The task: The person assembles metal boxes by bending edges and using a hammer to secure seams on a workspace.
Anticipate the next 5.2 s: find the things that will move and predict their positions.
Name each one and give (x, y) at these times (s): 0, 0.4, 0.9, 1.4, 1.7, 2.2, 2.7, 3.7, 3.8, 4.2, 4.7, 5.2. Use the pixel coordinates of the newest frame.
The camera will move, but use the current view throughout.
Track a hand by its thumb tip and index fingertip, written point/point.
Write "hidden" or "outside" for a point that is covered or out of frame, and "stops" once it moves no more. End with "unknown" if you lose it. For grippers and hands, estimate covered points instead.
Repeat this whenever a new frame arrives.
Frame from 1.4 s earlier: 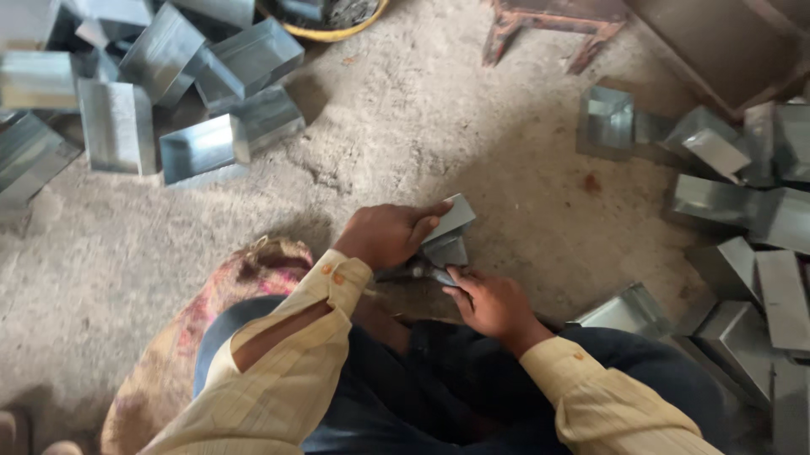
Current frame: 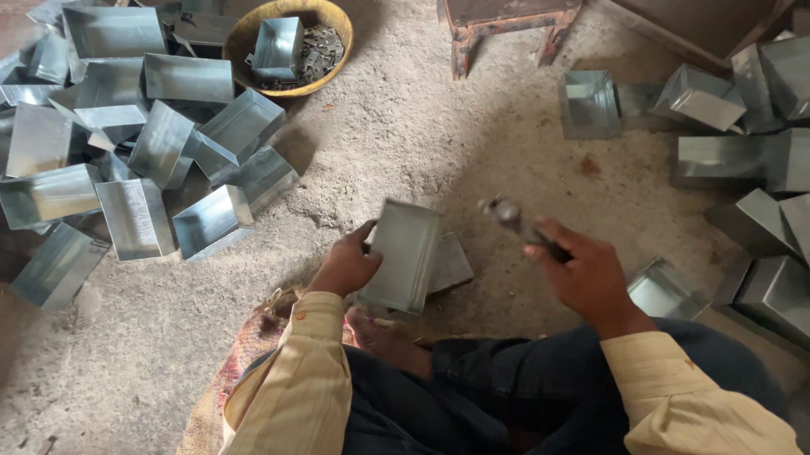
open rectangular sheet-metal box: (402, 255) (399, 251) (394, 253) (386, 240) (380, 238) (380, 226) (374, 224) (369, 227) (372, 225) (372, 225) (374, 224) (384, 253)
ball-peen hammer: (521, 227) (520, 204) (472, 253) (473, 243) (451, 271) (499, 240) (465, 217) (466, 223) (478, 217) (458, 231) (458, 233) (501, 198)
left hand: (377, 252)/(377, 219) (377, 240)/(366, 253) (375, 250)/(366, 261) (356, 231)/(353, 244) (352, 229)/(349, 239) (356, 219)/(353, 238) (355, 223)/(357, 233) (355, 227)/(359, 234) (355, 226)/(360, 229) (354, 226)/(358, 229) (356, 225)/(357, 230) (363, 275)/(361, 268)
right hand: (525, 256)/(534, 224) (529, 242)/(532, 216) (482, 274)/(487, 255) (484, 283)/(492, 251) (457, 296)/(460, 271) (497, 267)/(497, 258) (470, 257)/(477, 225) (473, 262)/(480, 237) (477, 260)/(485, 229) (465, 269)/(471, 236) (464, 270)/(472, 237) (501, 238)/(503, 207)

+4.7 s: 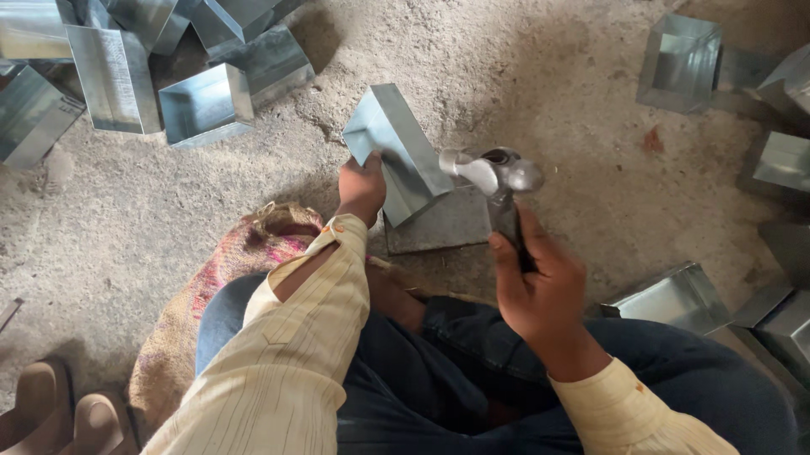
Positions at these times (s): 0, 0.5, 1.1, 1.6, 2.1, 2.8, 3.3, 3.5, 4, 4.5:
open rectangular sheet-metal box: (396, 153) (401, 186) (423, 216) (411, 224) (402, 215) (402, 213) (468, 203) (466, 196) (438, 207) (421, 201)
ball-peen hammer: (499, 192) (563, 158) (589, 160) (548, 184) (538, 209) (516, 222) (585, 204) (587, 206) (600, 244) (523, 233)
left hand: (376, 151)/(375, 157) (375, 207)/(373, 199) (431, 189)/(452, 137) (428, 223)/(430, 209) (425, 212)/(427, 197) (427, 209)/(428, 193) (437, 210)/(432, 171) (432, 192)/(427, 164) (436, 201)/(443, 170) (441, 205)/(448, 184)
right hand: (496, 238)/(515, 201) (550, 208)/(561, 169) (575, 199)/(578, 169) (543, 226)/(565, 182) (541, 258)/(563, 214) (522, 273)/(533, 234) (575, 251)/(587, 214) (573, 254)/(583, 216) (586, 256)/(589, 260) (526, 275)/(544, 238)

